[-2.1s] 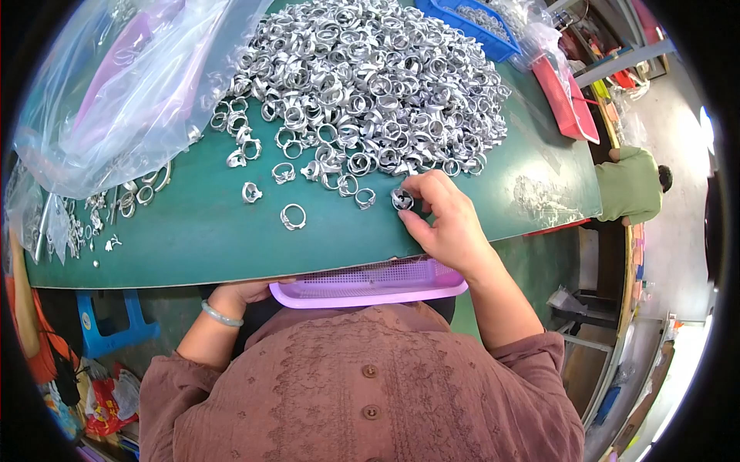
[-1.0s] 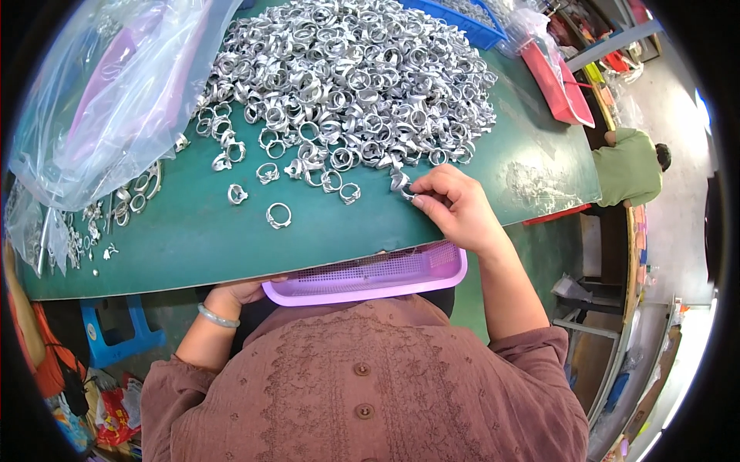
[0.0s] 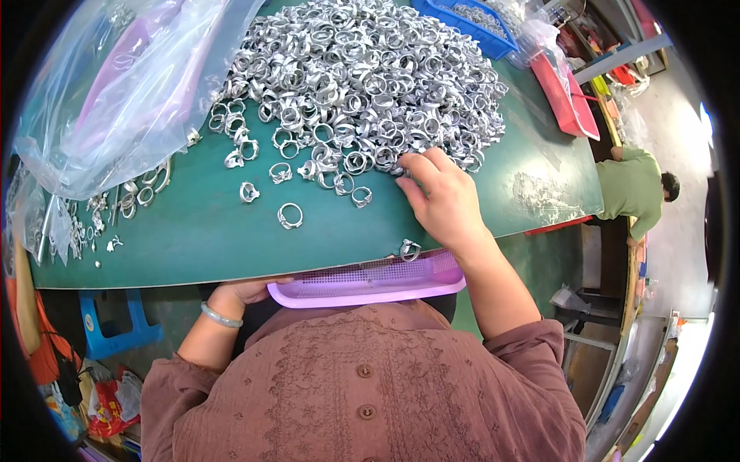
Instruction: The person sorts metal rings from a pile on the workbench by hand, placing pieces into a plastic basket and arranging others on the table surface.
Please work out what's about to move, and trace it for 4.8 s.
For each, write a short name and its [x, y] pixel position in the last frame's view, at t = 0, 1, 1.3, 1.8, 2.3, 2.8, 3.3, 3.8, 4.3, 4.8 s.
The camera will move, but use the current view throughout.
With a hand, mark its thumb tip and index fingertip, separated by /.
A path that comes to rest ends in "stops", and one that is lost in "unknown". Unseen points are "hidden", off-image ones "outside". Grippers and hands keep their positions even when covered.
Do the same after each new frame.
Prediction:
purple plastic basket: [368, 281] [370, 279] [369, 279] [368, 280] [357, 280] [357, 280] [358, 280] [358, 281] [357, 281] [348, 280]
silver metal ring: [409, 249] [409, 249] [409, 249] [376, 279] hidden hidden hidden hidden hidden hidden
silver metal ring: [399, 170] [426, 204] [425, 207] [405, 253] hidden hidden hidden hidden hidden hidden
silver metal ring: [362, 196] [362, 196] [362, 196] [362, 196] [362, 200] [362, 198] [352, 201] [384, 258] hidden hidden
silver metal ring: [290, 215] [290, 215] [290, 215] [290, 215] [290, 215] [290, 215] [290, 215] [290, 215] [290, 215] [323, 235]
left hand: [291, 277]/[295, 254] [291, 277]/[294, 254] [290, 277]/[294, 253] [291, 276]/[293, 247] [292, 277]/[297, 251] [295, 277]/[301, 252] [295, 277]/[300, 253] [295, 279]/[303, 251] [297, 281]/[307, 252] [284, 288]/[297, 270]
right hand: [406, 180]/[406, 163] [432, 200]/[427, 184] [432, 204]/[421, 189] [408, 252]/[397, 236] [360, 209]/[372, 194] [358, 204]/[354, 176] [361, 212]/[364, 203] [407, 265]/[401, 261] [302, 236]/[300, 176] [344, 249]/[331, 233]

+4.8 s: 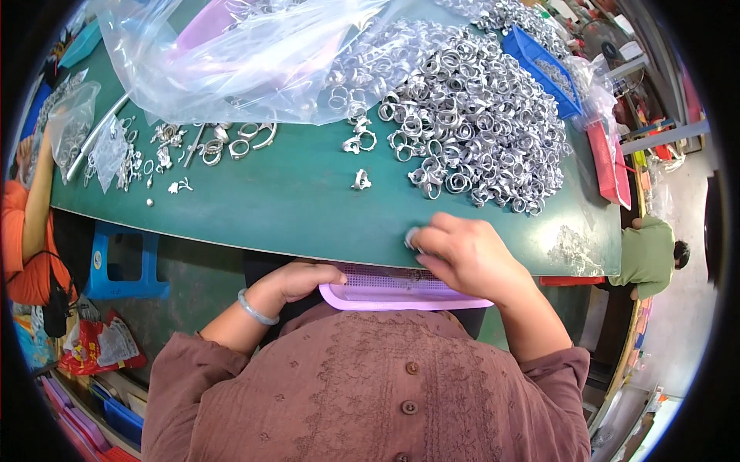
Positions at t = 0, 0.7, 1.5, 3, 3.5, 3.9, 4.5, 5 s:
silver metal ring: hidden [413, 202] [383, 206] stops
silver metal ring: hidden hidden [428, 192] [452, 205] [455, 206] [449, 275] hidden hidden
silver metal ring: hidden hidden hidden [458, 227] [463, 233] [430, 268] hidden hidden
silver metal ring: hidden hidden hidden [425, 193] [425, 193] [425, 193] [427, 204] [420, 266]
left hand: [340, 279]/[354, 265] [322, 290]/[342, 274] [319, 288]/[335, 262] [320, 281]/[334, 266] [314, 280]/[332, 267] [315, 280]/[331, 265] [317, 281]/[333, 265] [318, 284]/[336, 265]
right hand: [428, 255]/[422, 238] [426, 229]/[422, 205] [430, 204]/[439, 203] [461, 212]/[464, 214] [471, 208]/[465, 198] [446, 260]/[442, 245] [423, 217]/[424, 195] [419, 250]/[417, 224]

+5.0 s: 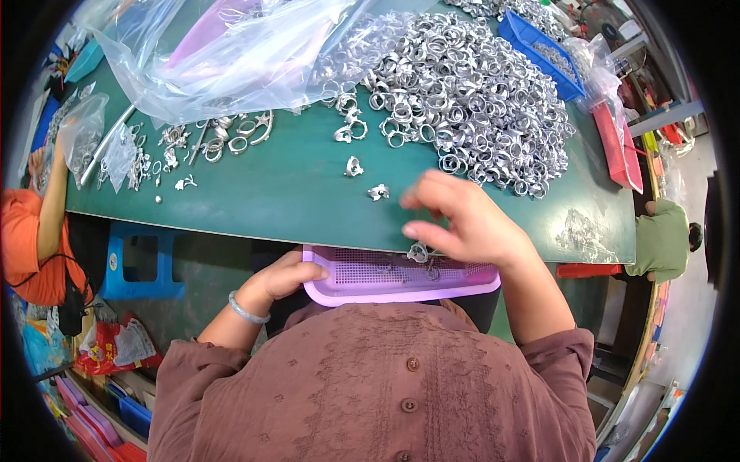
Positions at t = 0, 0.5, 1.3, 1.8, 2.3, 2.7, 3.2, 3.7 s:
silver metal ring: [378, 192] [376, 238] stops
silver metal ring: hidden hidden [409, 156] [405, 164] [394, 166] [394, 225] stops
small bunch of silver rings: hidden hidden hidden hidden hidden [408, 133] [396, 153] [394, 164]
right hand: [415, 234]/[413, 208] [379, 227]/[376, 210] [426, 164]/[410, 141] [405, 177]/[399, 153] [406, 191]/[404, 172] [417, 159]/[422, 145] [420, 155]/[415, 144] [427, 167]/[410, 149]

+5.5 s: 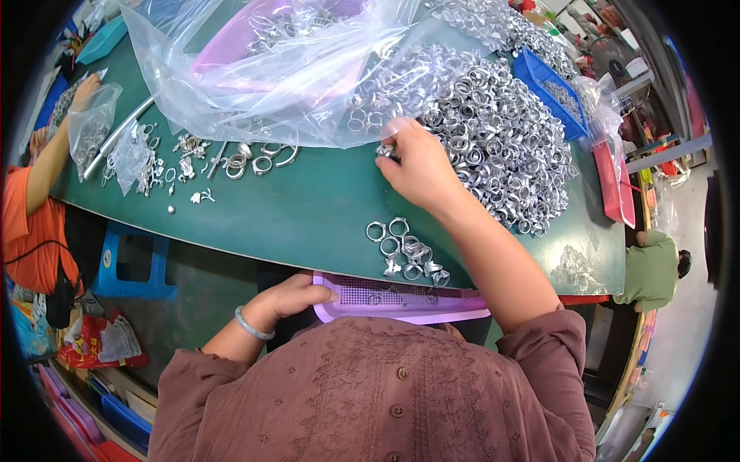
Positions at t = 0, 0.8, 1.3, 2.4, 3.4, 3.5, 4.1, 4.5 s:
small bunch of silver rings: [391, 234] [391, 234] [391, 234] [406, 310] hidden hidden hidden hidden
small bunch of silver rings: [386, 149] [366, 219] [366, 219] hidden hidden hidden hidden hidden
right hand: [384, 159]/[388, 140] [378, 163]/[371, 159] [343, 160]/[337, 139] [422, 315]/[423, 301] [472, 246]/[477, 234] [471, 244]/[477, 226] [464, 238]/[467, 228] [476, 232]/[474, 225]

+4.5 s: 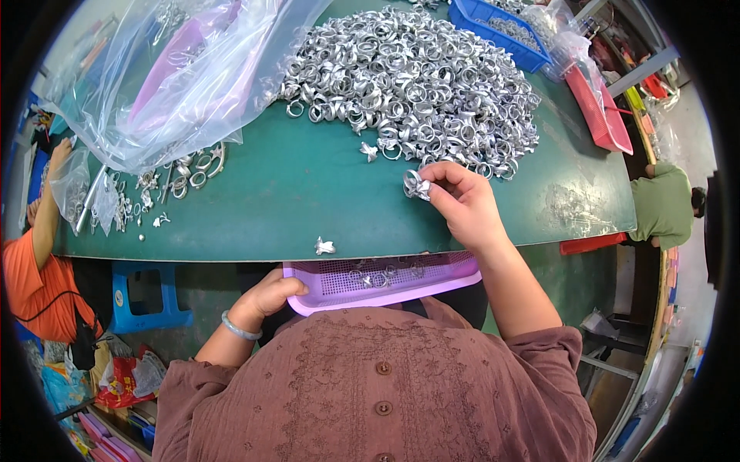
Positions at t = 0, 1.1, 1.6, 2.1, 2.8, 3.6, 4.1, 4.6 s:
small bunch of silver rings: [416, 186] [400, 186] [370, 226] [370, 252] [370, 252] [370, 252] [366, 249] [366, 282]
silver metal ring: [369, 151] [369, 151] [369, 151] [365, 188] [354, 231] [354, 231] [347, 235] hidden
silver metal ring: hidden hidden hidden hidden [389, 171] [371, 208] hidden hidden
right hand: [425, 190]/[421, 183] [406, 180]/[397, 179] [390, 213]/[370, 214] [379, 190]/[364, 188] [401, 169]/[391, 159] [381, 203]/[365, 189] [348, 259]/[331, 221] [395, 237]/[389, 216]

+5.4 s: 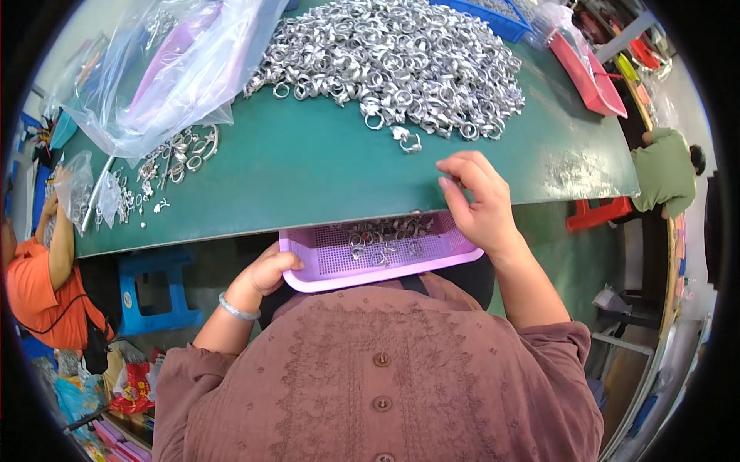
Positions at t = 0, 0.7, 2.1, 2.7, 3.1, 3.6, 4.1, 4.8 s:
purple plastic basket: [382, 246] [498, 274] [491, 262] stops
left hand: [300, 262]/[321, 243] [434, 272]/[449, 252] [425, 252]/[438, 247] [428, 253]/[440, 246] [427, 253]/[441, 248] [429, 253]/[441, 246] [439, 252]/[447, 243] [440, 253]/[446, 243]
right hand: [445, 184]/[444, 170] [487, 282]/[491, 250] [549, 273]/[544, 260] [526, 292]/[523, 286] [517, 297]/[517, 292] [519, 301]/[517, 301] [518, 304]/[519, 302] [512, 286]/[521, 263]

